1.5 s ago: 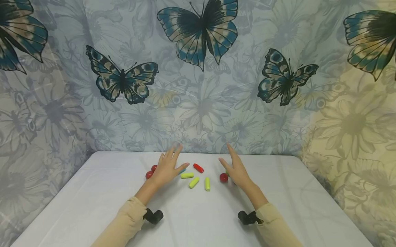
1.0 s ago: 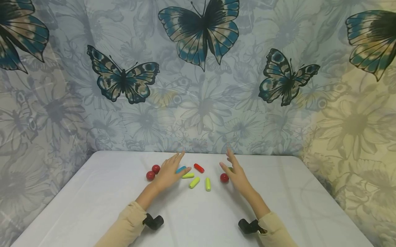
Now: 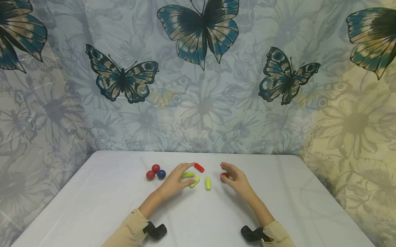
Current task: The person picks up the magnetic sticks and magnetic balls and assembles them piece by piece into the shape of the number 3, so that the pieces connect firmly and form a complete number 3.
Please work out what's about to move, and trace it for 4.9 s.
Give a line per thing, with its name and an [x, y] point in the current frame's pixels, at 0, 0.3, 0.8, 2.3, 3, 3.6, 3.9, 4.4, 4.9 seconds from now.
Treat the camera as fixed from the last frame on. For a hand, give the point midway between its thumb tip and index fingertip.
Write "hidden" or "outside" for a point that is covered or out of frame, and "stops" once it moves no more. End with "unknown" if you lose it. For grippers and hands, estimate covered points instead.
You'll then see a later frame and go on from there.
yellow-green magnetic stick: [195, 183] [195, 183] [195, 183] [194, 181] [194, 184] [198, 190] [199, 194] stops
red magnetic ball: [224, 177] [224, 177] [224, 177] [221, 178] [219, 179] [219, 180] [219, 180] [217, 178] [211, 179]
left hand: [200, 173] [201, 176] [202, 179] [200, 183] [200, 185] [204, 193] [205, 195] stops
right hand: [227, 171] [226, 173] [227, 177] [226, 179] [224, 181] [224, 181] [224, 181] [221, 179] [215, 180]

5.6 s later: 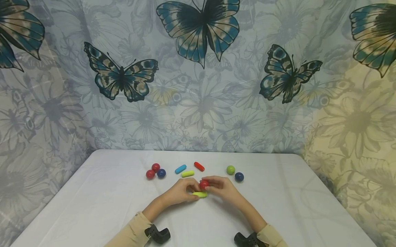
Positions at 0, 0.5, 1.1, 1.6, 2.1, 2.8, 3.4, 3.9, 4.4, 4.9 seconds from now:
red magnetic ball: [204, 185] [206, 184] [211, 183] [211, 184] [211, 185] [211, 187] stops
left hand: [205, 196] [206, 196] [206, 196] [206, 196] [206, 196] [206, 194] [206, 194] [206, 193] [206, 193] [202, 185]

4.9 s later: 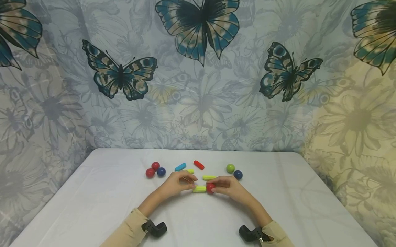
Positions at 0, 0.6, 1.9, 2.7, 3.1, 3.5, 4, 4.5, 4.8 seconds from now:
dark blue magnetic ball: [161, 172] hidden [165, 173] [180, 180] [185, 185] stops
left hand: [201, 184] [183, 171] [171, 174] [186, 179] [190, 184] [193, 187] [193, 187] [199, 184] [205, 186]

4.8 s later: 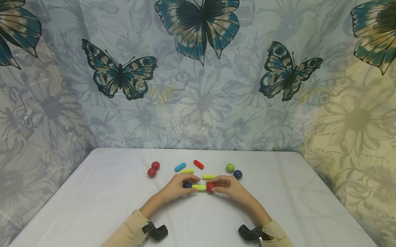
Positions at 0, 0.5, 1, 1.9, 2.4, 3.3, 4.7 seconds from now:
right hand: [215, 187] [215, 186] [216, 183] [218, 175] stops

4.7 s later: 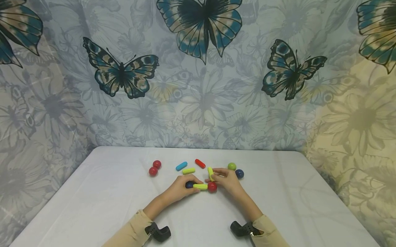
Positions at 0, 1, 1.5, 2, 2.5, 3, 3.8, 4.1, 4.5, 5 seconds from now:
right hand: [218, 174] [218, 173] [218, 174] [218, 172] [222, 168] [233, 162] [242, 166] [243, 168] [245, 170] [247, 167]

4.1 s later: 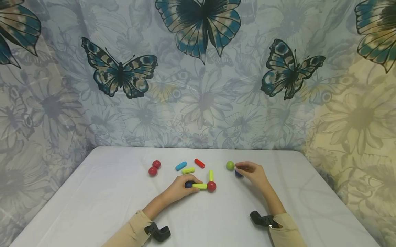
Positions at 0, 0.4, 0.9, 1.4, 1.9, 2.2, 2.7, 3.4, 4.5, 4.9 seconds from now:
dark blue magnetic ball: [239, 173] [240, 170] [242, 168] [242, 163] [232, 162] [226, 161] [218, 162] [213, 165] stops
right hand: [242, 168] [244, 169] [246, 167] [247, 162] [237, 161] [231, 160] [222, 161] [217, 164] stops

